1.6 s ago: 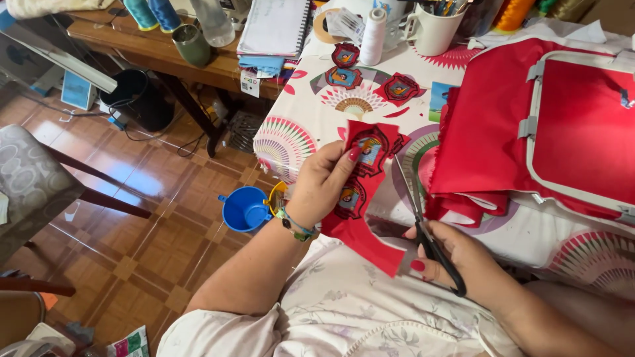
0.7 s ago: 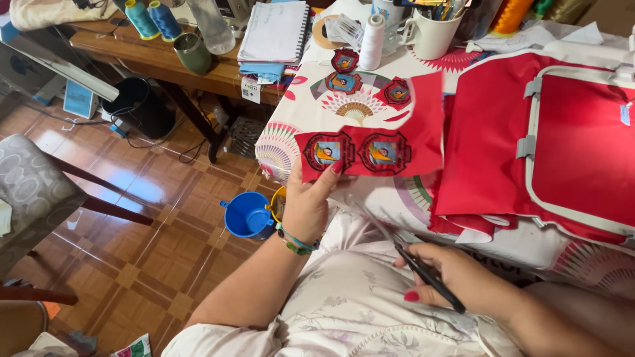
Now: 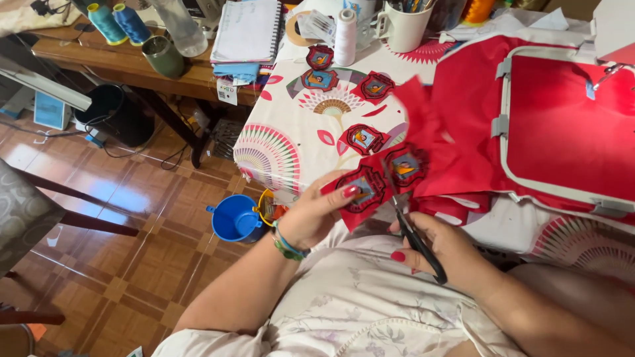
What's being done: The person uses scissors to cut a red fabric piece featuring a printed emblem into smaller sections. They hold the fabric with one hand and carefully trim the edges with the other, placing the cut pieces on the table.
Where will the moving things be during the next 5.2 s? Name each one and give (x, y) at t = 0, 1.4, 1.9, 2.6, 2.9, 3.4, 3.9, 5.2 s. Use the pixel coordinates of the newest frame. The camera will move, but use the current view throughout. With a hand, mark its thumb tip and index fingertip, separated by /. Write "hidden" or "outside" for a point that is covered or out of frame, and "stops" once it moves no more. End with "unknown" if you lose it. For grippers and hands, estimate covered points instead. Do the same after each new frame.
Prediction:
red emblem patch: (359, 190) (354, 189) (363, 193) (361, 192) (361, 192) (360, 191) (362, 193) (369, 201)
left hand: (360, 186)/(368, 174) (378, 185)/(372, 186) (381, 191)/(376, 193) (382, 189)/(378, 190) (383, 190)/(378, 190) (383, 190)/(378, 190) (384, 193)/(380, 193) (380, 190)/(380, 194)

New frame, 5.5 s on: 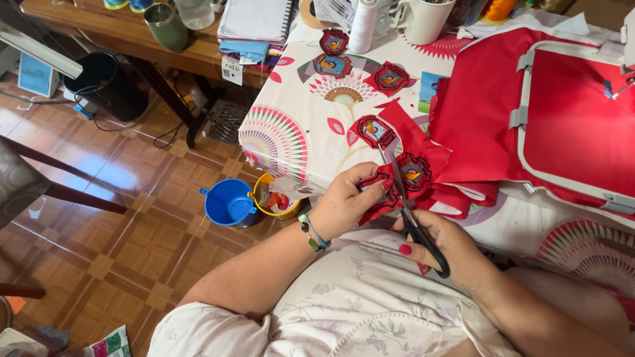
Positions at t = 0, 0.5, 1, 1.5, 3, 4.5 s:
black-handled scissors: (407, 209) (406, 209) (403, 211) (396, 208) (402, 258) (475, 195)
red fabric strip with emblem: (415, 167) (414, 166) (412, 167) (401, 173) (395, 177) (400, 205)
red emblem patch: (378, 194) (377, 194) (373, 201) (366, 206) (301, 112) (301, 112)
left hand: (389, 182)/(390, 187) (389, 182)/(390, 188) (378, 180)/(382, 190) (377, 187)/(382, 197) (407, 186)/(408, 151) (413, 239)/(417, 229)
right hand: (399, 248)/(397, 226) (398, 248)/(397, 229) (395, 244)/(394, 229) (393, 241)/(393, 236) (410, 304)/(395, 273) (421, 230)/(439, 201)

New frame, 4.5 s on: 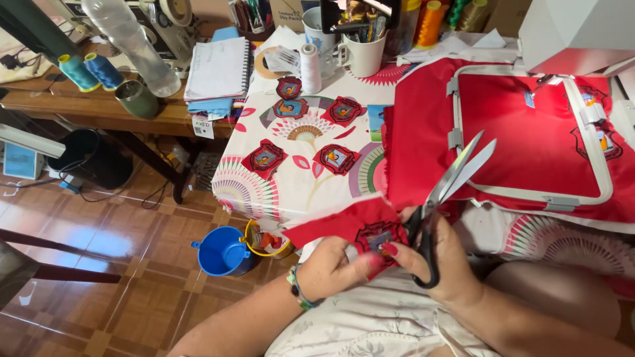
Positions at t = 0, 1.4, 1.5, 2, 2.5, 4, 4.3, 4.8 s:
black-handled scissors: (431, 206) (440, 208) (433, 208) (414, 208) (416, 209) (376, 235) stops
red fabric strip with emblem: (365, 228) (370, 226) (373, 225) (370, 229) (368, 224) (340, 194) stops
left hand: (377, 258)/(383, 247) (359, 231)/(368, 224) (362, 231)/(366, 233) (367, 230)/(361, 240) (375, 240)/(373, 232) (335, 200)/(332, 202) stops
right hand: (390, 247)/(402, 217) (396, 247)/(406, 215) (395, 247)/(406, 215) (384, 241)/(397, 213) (387, 241)/(397, 210) (374, 273)/(369, 249) (373, 270)/(370, 250) (374, 272)/(374, 256)

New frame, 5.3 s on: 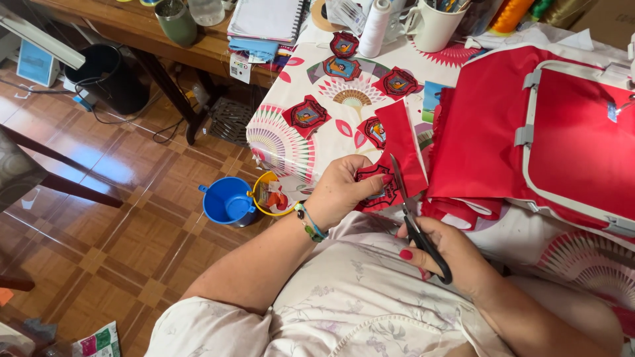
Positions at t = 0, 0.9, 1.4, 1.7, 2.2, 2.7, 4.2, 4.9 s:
red fabric strip with emblem: (390, 173) (391, 175) (395, 179) stops

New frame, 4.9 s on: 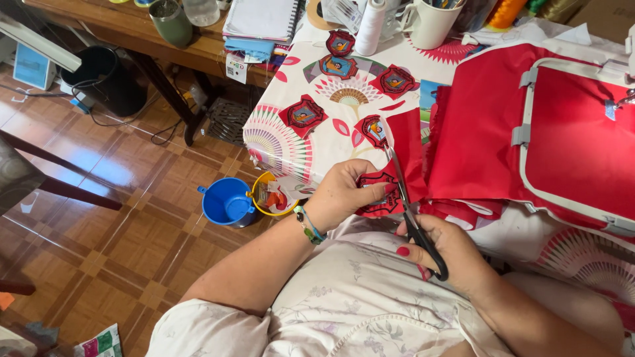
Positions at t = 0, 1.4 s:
black-handled scissors: (409, 213) (386, 180)
red fabric strip with emblem: (391, 183) (362, 155)
left hand: (392, 187)/(385, 187) (360, 152)/(362, 153)
right hand: (399, 250)/(401, 233) (369, 205)/(379, 203)

